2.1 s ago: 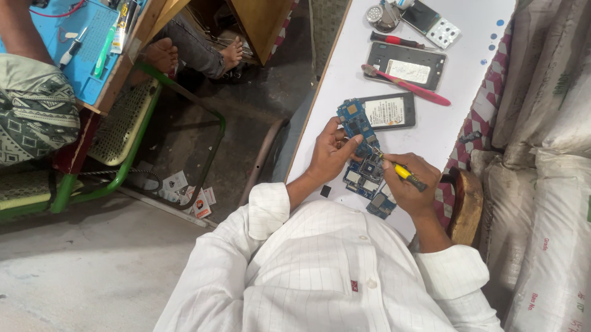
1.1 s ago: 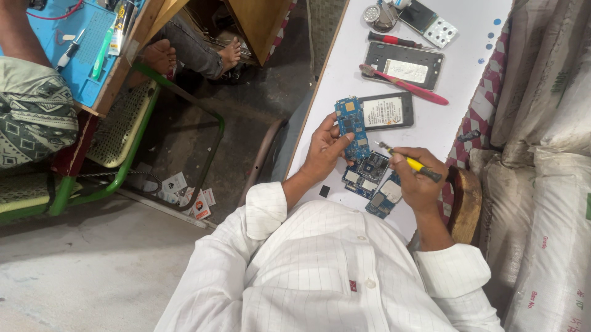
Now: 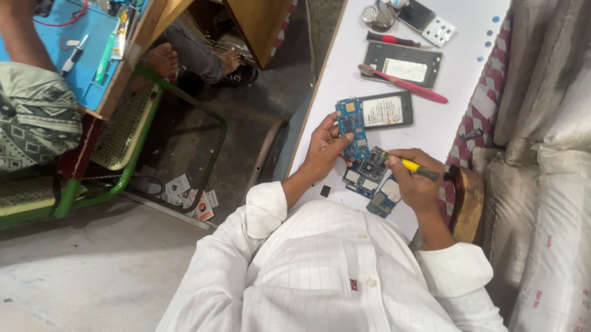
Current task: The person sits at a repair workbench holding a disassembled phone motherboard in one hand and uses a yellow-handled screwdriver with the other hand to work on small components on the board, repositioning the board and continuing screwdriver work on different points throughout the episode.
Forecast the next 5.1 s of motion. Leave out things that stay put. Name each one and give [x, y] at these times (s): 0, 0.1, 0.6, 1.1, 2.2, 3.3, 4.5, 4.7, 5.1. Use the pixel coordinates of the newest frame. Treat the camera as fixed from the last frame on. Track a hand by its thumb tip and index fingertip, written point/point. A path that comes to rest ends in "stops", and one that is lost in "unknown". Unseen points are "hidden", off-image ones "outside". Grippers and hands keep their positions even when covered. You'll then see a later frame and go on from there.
blue phone motherboard: [352, 128] [353, 129] [369, 142] [373, 151] [393, 142] [398, 141] [399, 143] [387, 146] [371, 148]
yellow-handled screwdriver: [407, 165] [421, 155] [396, 158] [399, 160] [418, 154] [424, 152] [425, 155] [416, 158] [398, 158]
left hand: [351, 136]/[350, 113] [352, 135]/[351, 113] [364, 150]/[370, 131] [363, 148]/[372, 136] [426, 302]/[429, 297] [435, 294]/[438, 291] [365, 128]/[372, 118] [358, 134]/[366, 122] [357, 137]/[372, 133]
right hand: [394, 156]/[393, 151] [405, 150]/[405, 143] [383, 155]/[382, 145] [384, 155]/[382, 153] [404, 144]/[404, 146] [410, 142]/[409, 144] [411, 145]/[411, 146] [400, 149]/[399, 150] [383, 151]/[380, 152]

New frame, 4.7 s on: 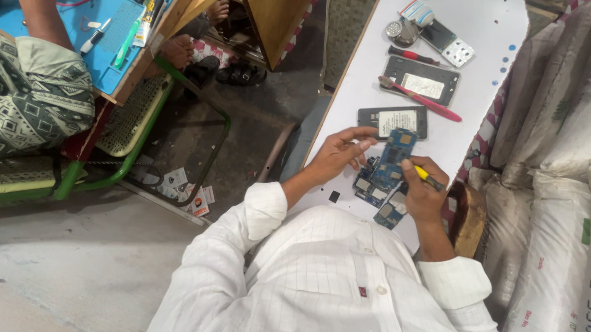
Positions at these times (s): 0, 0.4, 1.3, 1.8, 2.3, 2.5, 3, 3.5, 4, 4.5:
blue phone motherboard: [392, 159] [377, 159] [375, 162] [371, 142] [371, 144] [369, 148] [373, 149] [375, 145] [377, 146] [372, 143]
yellow-handled screwdriver: [420, 172] [403, 171] [402, 175] [395, 175] [402, 181] [397, 181] [399, 179] [409, 176] [399, 175] [393, 179]
left hand: [366, 144]/[375, 133] [365, 147]/[379, 145] [366, 152]/[376, 151] [361, 139]/[367, 135] [363, 142]/[368, 137] [362, 143]/[368, 137] [365, 146]/[372, 140] [366, 138]/[373, 132] [368, 146]/[372, 131] [359, 145]/[365, 129]
right hand: [406, 163]/[404, 163] [388, 163]/[385, 163] [388, 165]/[385, 162] [388, 174]/[390, 159] [396, 175]/[392, 163] [391, 176]/[388, 165] [392, 175]/[390, 163] [401, 170]/[397, 163] [392, 173]/[390, 159] [385, 176]/[385, 162]

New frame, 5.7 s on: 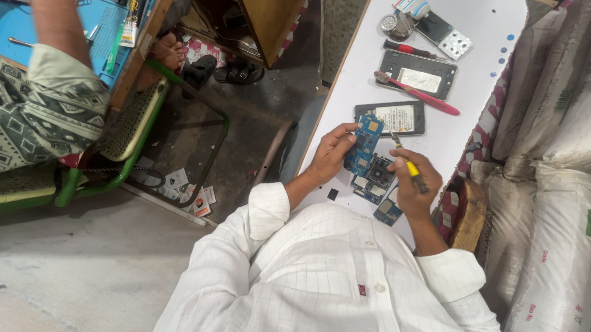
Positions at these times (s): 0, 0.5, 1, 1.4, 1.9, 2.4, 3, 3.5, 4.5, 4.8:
blue phone motherboard: [364, 145] [373, 157] [375, 161] [373, 150] [368, 138] [368, 145] stops
yellow-handled screwdriver: [409, 164] [403, 167] [408, 168] [409, 163] [408, 170] [395, 172] [393, 172] [395, 171] [408, 168] [406, 170]
left hand: [353, 138]/[365, 130] [364, 149]/[376, 139] [365, 149]/[379, 140] [363, 141]/[372, 136] [356, 134]/[365, 130] [356, 137]/[364, 132] stops
right hand: [399, 161]/[398, 152] [388, 162]/[390, 156] [393, 162]/[396, 156] [398, 160]/[398, 152] [400, 166]/[401, 153] [386, 168]/[386, 156] [385, 169]/[382, 156] [387, 167]/[383, 158] [399, 164]/[393, 156] [398, 165]/[393, 156]

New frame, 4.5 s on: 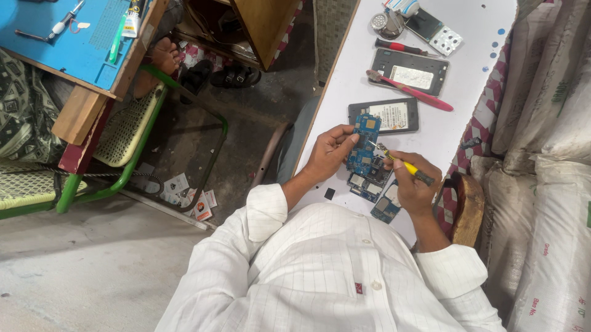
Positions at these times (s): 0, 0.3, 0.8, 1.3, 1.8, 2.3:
yellow-handled screwdriver: [405, 165] [404, 167] [398, 166] [399, 169] stops
right hand: [396, 161]/[390, 154] [395, 162]/[390, 154] [390, 162]/[386, 153] [390, 163]/[385, 155] [384, 165]/[381, 156] [384, 165]/[382, 154]

